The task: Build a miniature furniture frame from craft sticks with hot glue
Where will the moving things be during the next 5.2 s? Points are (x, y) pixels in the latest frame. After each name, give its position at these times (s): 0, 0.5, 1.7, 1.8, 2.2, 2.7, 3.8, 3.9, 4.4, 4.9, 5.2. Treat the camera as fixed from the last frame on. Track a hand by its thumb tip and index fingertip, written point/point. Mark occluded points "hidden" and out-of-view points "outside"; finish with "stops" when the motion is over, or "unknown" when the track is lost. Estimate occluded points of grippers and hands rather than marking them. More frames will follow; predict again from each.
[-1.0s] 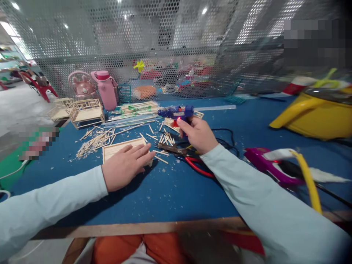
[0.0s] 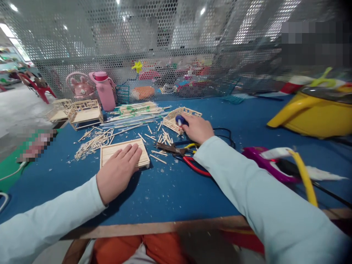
wooden stick platform: (124, 156) (122, 157) (131, 155) (131, 155) (131, 155) (131, 155) (132, 153) (132, 153) (132, 157) (134, 155) (134, 155)
scissors with red and yellow handles: (183, 153) (183, 153) (183, 153) (182, 152) (200, 158) (213, 180) (216, 162) stops
left hand: (137, 166)/(142, 151) (143, 170)/(153, 157) (142, 167)/(144, 153) (147, 172)/(148, 155) (101, 133)/(107, 129) (107, 138)/(112, 133) (115, 142)/(113, 147) (116, 141)/(113, 147) (115, 140)/(111, 146) (113, 139)/(115, 142) (112, 139)/(116, 141)
right hand: (182, 124)/(181, 114) (184, 130)/(181, 117) (186, 154)/(180, 145) (189, 157)/(180, 147) (206, 166)/(195, 147) (223, 189)/(221, 176) (142, 144)/(142, 139) (144, 139)/(144, 139) (145, 140)/(146, 140) (150, 131)/(150, 130) (151, 132)/(151, 131)

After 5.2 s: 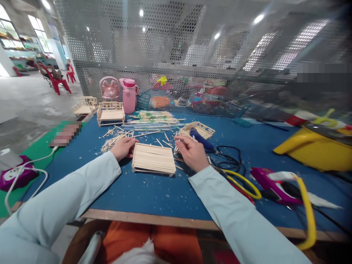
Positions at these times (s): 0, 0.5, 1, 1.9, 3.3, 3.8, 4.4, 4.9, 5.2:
wooden stick platform: (153, 158) (153, 159) (154, 160) (154, 161) (155, 184) (157, 179) stops
blue-handled pliers: hidden hidden hidden hidden (189, 151) (195, 153) (200, 152) (200, 153) (202, 150)
bunch of short wooden sticks: (181, 149) (181, 149) (181, 149) (181, 149) (181, 149) (181, 149) (188, 149) (190, 150) (171, 149)
left hand: (136, 141)/(139, 143) (139, 140)/(139, 146) (144, 146)/(137, 147) (140, 140)/(134, 132) (149, 205)/(165, 165) (166, 176)/(164, 158) (193, 163)/(196, 150) (200, 160)/(198, 154) (175, 148)/(172, 149)
right hand: (176, 141)/(173, 139) (171, 148)/(167, 146) (168, 149)/(165, 152) (195, 149)/(193, 150) (178, 160)/(178, 159) (199, 159)/(198, 160) (204, 158)/(203, 160) (203, 157)/(203, 161) (206, 155)/(206, 160)

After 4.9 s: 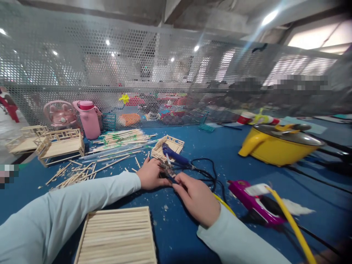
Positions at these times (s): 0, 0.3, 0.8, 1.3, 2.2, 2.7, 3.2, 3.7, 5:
scissors with red and yellow handles: (221, 201) (221, 201) (221, 201) (216, 197) (209, 192) (224, 201) (214, 198) (205, 195) (220, 194)
blue-handled pliers: (172, 175) (173, 171) (173, 171) (164, 176) (148, 175) (121, 164) (141, 157) (180, 209) (180, 209)
bunch of short wooden sticks: (161, 174) (140, 178) hidden hidden hidden (93, 183) stops
left hand: (173, 185)/(171, 176) (145, 175)/(142, 176) (157, 178)/(160, 170) (135, 174)/(139, 173) (133, 175)/(135, 179) (105, 173)/(109, 173) (129, 193)/(137, 190) (121, 181)/(124, 183) (96, 176)/(91, 180)
right hand: (175, 183)/(176, 187) (177, 180)/(178, 185) (177, 181)/(177, 185) (176, 189)/(178, 186) (215, 196)/(215, 198) (180, 190)/(165, 176) (164, 167)/(164, 158) (204, 187)/(212, 198) (161, 190)/(153, 178)

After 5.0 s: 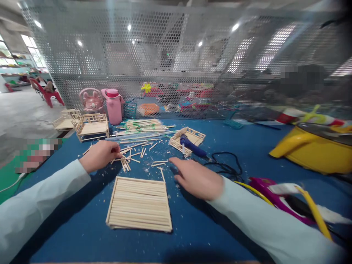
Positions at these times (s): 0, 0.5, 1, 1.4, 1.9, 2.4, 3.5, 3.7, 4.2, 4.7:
wooden stick platform: (140, 203) (140, 203) (140, 203) (140, 203) (140, 203) (140, 203) (140, 203) (147, 190) (149, 187) (149, 187)
short wooden stick: hidden (120, 160) (121, 170) (122, 168) (127, 166) (128, 162) stops
left hand: (122, 154)/(118, 157) (115, 163)/(117, 162) (128, 174)/(127, 180) (129, 168)/(127, 174) (130, 170)/(130, 168) (133, 169)/(132, 163) (133, 167)/(134, 165) (128, 167)/(130, 165) stops
right hand: (179, 174)/(172, 164) (154, 148)/(150, 144) (138, 161)/(139, 160) (139, 160)/(140, 162) (140, 163)/(140, 164) (144, 152)/(141, 153) (162, 165)/(164, 172) (164, 166)/(160, 168) stops

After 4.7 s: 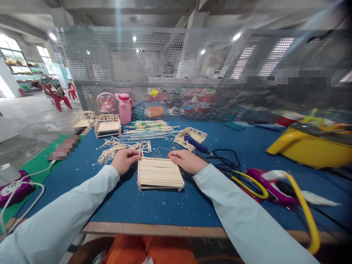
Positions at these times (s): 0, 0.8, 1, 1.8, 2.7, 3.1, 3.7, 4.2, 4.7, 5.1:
scissors with red and yellow handles: (235, 177) (235, 177) (235, 177) (235, 177) (230, 172) (245, 151) (173, 138) (184, 137) (188, 136) (227, 128)
short wooden stick: (141, 153) (142, 154) (141, 153) (135, 152) (136, 150) (142, 142) (157, 145) (160, 149) (163, 147) (165, 149)
left hand: (141, 157)/(141, 157) (141, 158)/(141, 157) (141, 157)/(141, 157) (138, 148)/(137, 150) (140, 147)/(135, 150) (148, 139)/(142, 139) (163, 147)/(158, 146) (167, 160)/(163, 147) (173, 165)/(171, 161) (128, 135)/(127, 140)
right hand: (170, 156)/(166, 160) (216, 176)/(227, 185) (200, 181)/(212, 188) (196, 180)/(203, 190) (254, 180)/(242, 174) (225, 160)/(221, 143) (160, 146)/(166, 137) (168, 143)/(176, 135) (171, 142)/(177, 135) (202, 132)/(209, 123)

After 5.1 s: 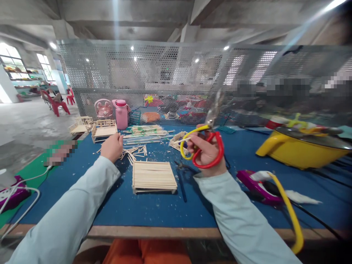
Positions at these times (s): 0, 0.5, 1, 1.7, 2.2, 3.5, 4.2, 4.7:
scissors with red and yellow handles: (208, 132) (179, 143) (172, 148) (163, 158) (161, 158) (171, 151) (160, 156) (161, 158)
short wooden stick: (159, 153) (160, 155) (149, 148) (147, 151) (148, 152) (149, 151) (147, 153) (148, 154)
left hand: (124, 139)/(123, 145) (129, 144)/(134, 136) (152, 151)/(155, 155) (150, 152)/(151, 160) (149, 153)/(147, 163) (152, 150)/(152, 152) (150, 153)/(150, 153) (150, 153)/(153, 157)
right hand: (190, 136)/(197, 128) (166, 150)/(172, 140) (161, 157)/(164, 145) (156, 170)/(154, 155) (162, 164)/(161, 161) (171, 155)/(170, 153) (162, 163)/(160, 156) (163, 165)/(160, 159)

